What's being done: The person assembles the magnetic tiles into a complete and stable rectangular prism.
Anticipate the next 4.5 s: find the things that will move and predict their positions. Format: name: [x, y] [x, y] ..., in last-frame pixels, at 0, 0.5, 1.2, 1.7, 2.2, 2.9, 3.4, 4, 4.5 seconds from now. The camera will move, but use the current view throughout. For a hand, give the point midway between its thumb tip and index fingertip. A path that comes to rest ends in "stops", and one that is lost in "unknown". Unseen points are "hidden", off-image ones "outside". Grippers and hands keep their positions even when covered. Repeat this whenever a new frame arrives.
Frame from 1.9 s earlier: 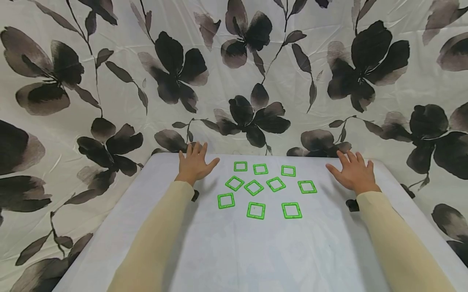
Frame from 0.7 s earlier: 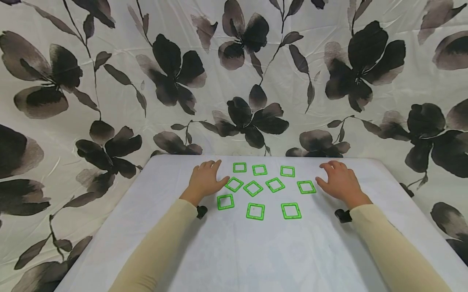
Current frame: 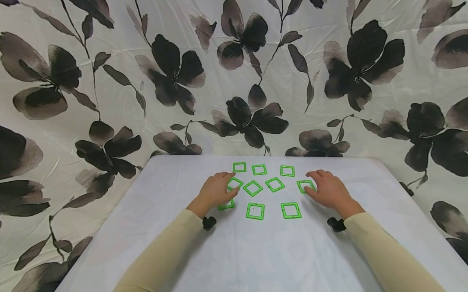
green square magnetic tile: [291, 210] [291, 210] [291, 210] [291, 210] [290, 210] [287, 210] [282, 210] [276, 210] [274, 210]
left hand: [230, 181] [238, 189] [246, 202] [252, 210] stops
right hand: [298, 181] [290, 188] [283, 200] [280, 205] [279, 209] [275, 209] [270, 209] [264, 210] [262, 210]

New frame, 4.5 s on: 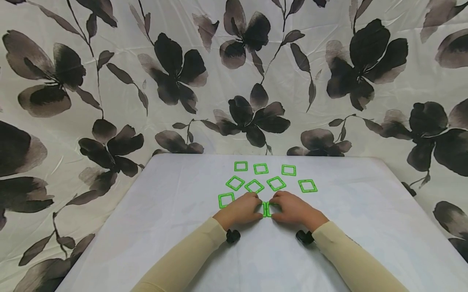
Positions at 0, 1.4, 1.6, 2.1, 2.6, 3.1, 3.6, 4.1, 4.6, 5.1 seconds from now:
green square magnetic tile: [227, 200] [227, 200] [227, 200] [227, 200] [227, 200] [230, 199] [233, 198] [240, 198] [243, 200] [246, 202]
left hand: [255, 209] [249, 204] [244, 200] [232, 197] [228, 198] [227, 199] [230, 197] [237, 196] [240, 197] [241, 199]

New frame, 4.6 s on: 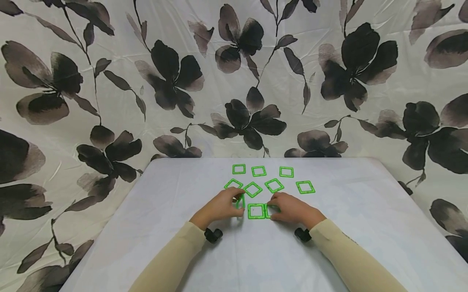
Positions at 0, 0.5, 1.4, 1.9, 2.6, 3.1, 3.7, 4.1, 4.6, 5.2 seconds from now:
right hand: [262, 211] [262, 210] [261, 210] [261, 210] [258, 214] [259, 214] [261, 212] [269, 204] [284, 195] [296, 192]

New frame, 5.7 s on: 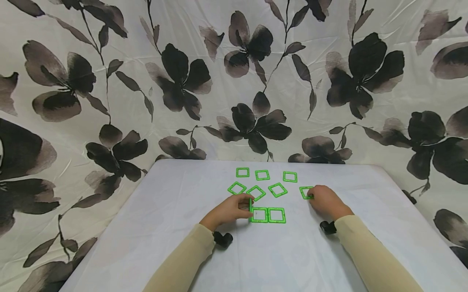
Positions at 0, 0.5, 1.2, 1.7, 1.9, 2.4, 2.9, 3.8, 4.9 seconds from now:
green square magnetic tile: [308, 193] [308, 195] [303, 198] [300, 200] [298, 201] [287, 206] [276, 212] [266, 219] [261, 217]
right hand: [300, 198] [300, 200] [297, 202] [293, 199] [290, 197] [279, 201] [268, 207] [259, 213] [253, 211]

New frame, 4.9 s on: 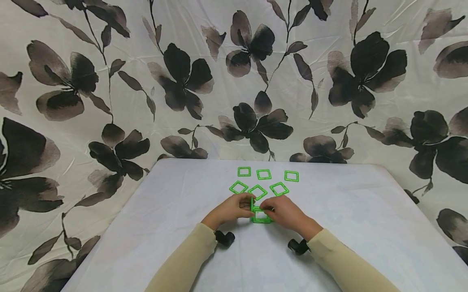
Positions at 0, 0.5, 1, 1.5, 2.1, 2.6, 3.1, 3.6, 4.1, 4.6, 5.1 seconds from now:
green square magnetic tile: [279, 189] [279, 189] [279, 189] [279, 189] [279, 189] [278, 190] [280, 192] [280, 194] [285, 194] [286, 197] [289, 204]
right hand: [255, 210] [254, 210] [256, 205] [264, 199] [271, 196] [272, 195] [273, 196] [271, 193] [277, 193] [278, 195] [280, 200]

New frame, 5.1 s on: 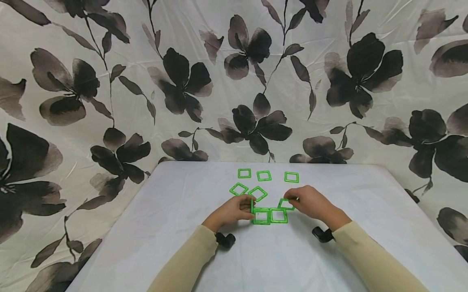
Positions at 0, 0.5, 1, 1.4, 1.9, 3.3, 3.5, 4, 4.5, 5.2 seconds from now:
green square magnetic tile: [260, 215] [260, 215] [260, 215] [260, 215] [260, 215] [262, 215] [264, 213] [267, 210] [269, 208] [270, 206]
green square magnetic tile: [252, 209] [252, 209] [252, 209] [253, 209] [253, 210] [255, 207] [256, 206] [261, 202] [266, 198] [270, 196]
green square magnetic tile: [261, 218] [261, 218] [261, 218] [261, 218] [261, 218] [262, 217] [263, 216] [264, 213] [264, 211] [263, 206]
green square magnetic tile: [287, 204] [287, 213] [284, 219] [283, 219] [280, 218] [281, 220] [281, 221] [281, 222] [276, 223] [266, 222]
left hand: [249, 207] [249, 207] [249, 208] [249, 208] [249, 208] [251, 203] [252, 202] [255, 200] [255, 199] [257, 192]
right hand: [279, 201] [279, 208] [276, 213] [273, 213] [271, 212] [271, 213] [272, 213] [272, 214] [268, 214] [258, 211]

